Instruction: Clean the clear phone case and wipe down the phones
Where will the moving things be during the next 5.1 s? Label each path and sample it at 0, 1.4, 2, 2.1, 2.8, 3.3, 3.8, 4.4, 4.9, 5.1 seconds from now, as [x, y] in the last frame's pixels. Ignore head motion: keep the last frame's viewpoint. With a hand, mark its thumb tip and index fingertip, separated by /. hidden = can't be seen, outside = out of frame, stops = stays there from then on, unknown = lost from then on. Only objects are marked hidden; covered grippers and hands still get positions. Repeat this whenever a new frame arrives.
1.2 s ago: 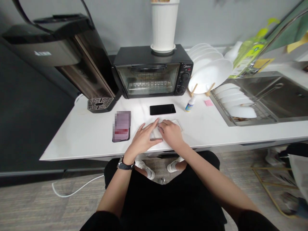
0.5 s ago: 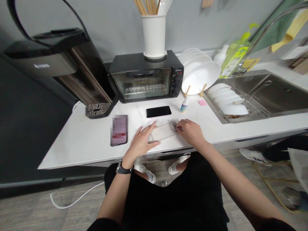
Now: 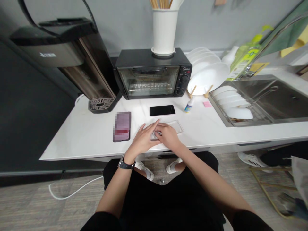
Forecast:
small grey cleaning cloth: [155, 135] [157, 133] [175, 122] [168, 124] [181, 127] [154, 135] [181, 127] [154, 133] [178, 122] [165, 124]
right hand: [159, 130]/[155, 130] [160, 135]/[158, 138] [175, 124]/[174, 125] [168, 125]/[166, 126] [182, 128]/[181, 129] [158, 130]/[156, 131] [182, 128]/[180, 129] [155, 132]/[154, 134] [181, 124]/[179, 125] [165, 125]/[164, 125]

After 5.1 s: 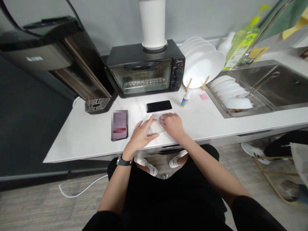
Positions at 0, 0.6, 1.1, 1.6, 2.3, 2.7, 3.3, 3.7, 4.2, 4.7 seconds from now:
small grey cleaning cloth: [161, 120] [173, 124] [151, 131] [176, 120] [156, 130] [175, 119] [158, 127] [175, 119] [155, 129] [172, 120]
right hand: [161, 121]/[160, 122] [174, 126]/[173, 126] [154, 127]/[151, 127] [176, 123]/[175, 123] [159, 131]/[159, 133] [177, 120]/[176, 121] [161, 130]/[160, 131] [178, 121]/[177, 121] [156, 132]/[155, 133] [175, 121]/[174, 122]

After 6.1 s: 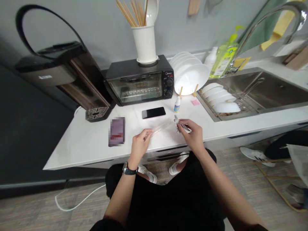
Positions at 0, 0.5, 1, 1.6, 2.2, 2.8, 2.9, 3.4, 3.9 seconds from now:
small grey cleaning cloth: [178, 124] [144, 136] [168, 121] [158, 129] [145, 138] [168, 122] [164, 124] [152, 133] [148, 133]
left hand: [151, 134]/[153, 133] [147, 137]/[151, 143] [152, 135]/[157, 133] [151, 136]/[156, 137] [151, 137]/[154, 142] [152, 136]/[158, 133] [152, 136]/[157, 134] [149, 137]/[154, 140] [149, 137]/[155, 137]
right hand: [178, 124]/[177, 124] [148, 139]/[140, 135] [169, 123]/[164, 120] [164, 131]/[158, 127] [151, 138]/[143, 135] [170, 124]/[166, 121] [165, 127]/[160, 123] [159, 135]/[152, 131] [154, 136]/[147, 131]

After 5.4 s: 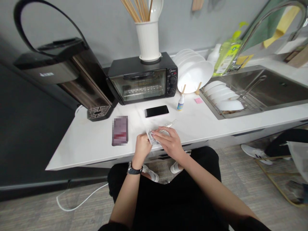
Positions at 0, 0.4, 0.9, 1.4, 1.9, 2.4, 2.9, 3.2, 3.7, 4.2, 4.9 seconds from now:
small grey cleaning cloth: [152, 137] [174, 119] [150, 137] [171, 120] [150, 136] [155, 135] [169, 122] [151, 135] [174, 120] [151, 136] [160, 128]
left hand: [154, 137]/[160, 141] [156, 134]/[162, 131] [154, 137]/[162, 137] [156, 134]/[161, 132] [153, 137]/[162, 137] [154, 136]/[161, 138] [155, 135]/[162, 132] [153, 137]/[162, 137] [156, 134]/[161, 131] [153, 136]/[161, 138] [155, 135]/[160, 135]
right hand: [159, 139]/[149, 136] [178, 122]/[172, 117] [156, 140]/[145, 137] [175, 125]/[167, 121] [158, 140]/[147, 136] [165, 137]/[155, 135] [173, 127]/[166, 123] [160, 139]/[149, 137] [182, 122]/[173, 119] [161, 138]/[149, 137] [168, 131]/[158, 128]

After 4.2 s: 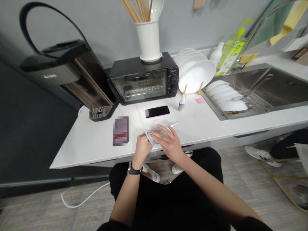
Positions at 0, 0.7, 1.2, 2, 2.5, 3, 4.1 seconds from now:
small grey cleaning cloth: [151, 137] [160, 129] [160, 134] [150, 137] [174, 122] [149, 136] [152, 136]
left hand: [153, 137]/[161, 139] [155, 136]/[160, 136] [155, 136]/[159, 141] [153, 137]/[161, 139] [155, 136]/[163, 132] [153, 136]/[161, 134] [153, 138]/[161, 138]
right hand: [161, 139]/[149, 138] [168, 132]/[158, 129] [169, 135]/[158, 135] [159, 140]/[148, 137] [180, 127]/[171, 123] [160, 139]/[148, 134] [156, 142]/[147, 138]

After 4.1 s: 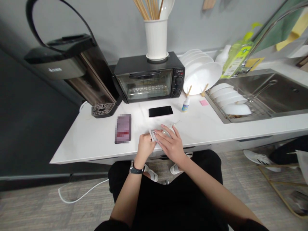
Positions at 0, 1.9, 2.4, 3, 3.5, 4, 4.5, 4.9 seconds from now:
small grey cleaning cloth: [154, 135] [153, 133] [177, 124] [155, 135] [173, 121] [162, 128] [154, 131] [169, 126]
left hand: [155, 138]/[164, 138] [154, 135]/[163, 135] [158, 136]/[165, 131] [155, 137]/[161, 140] [159, 134]/[166, 132] [157, 135]/[161, 139] [155, 135]/[159, 139] [158, 136]/[166, 135]
right hand: [159, 142]/[150, 138] [161, 138]/[151, 134] [181, 128]/[175, 123] [165, 138]/[155, 136] [179, 127]/[170, 121] [173, 132]/[163, 129] [163, 135]/[153, 132] [177, 129]/[167, 127]

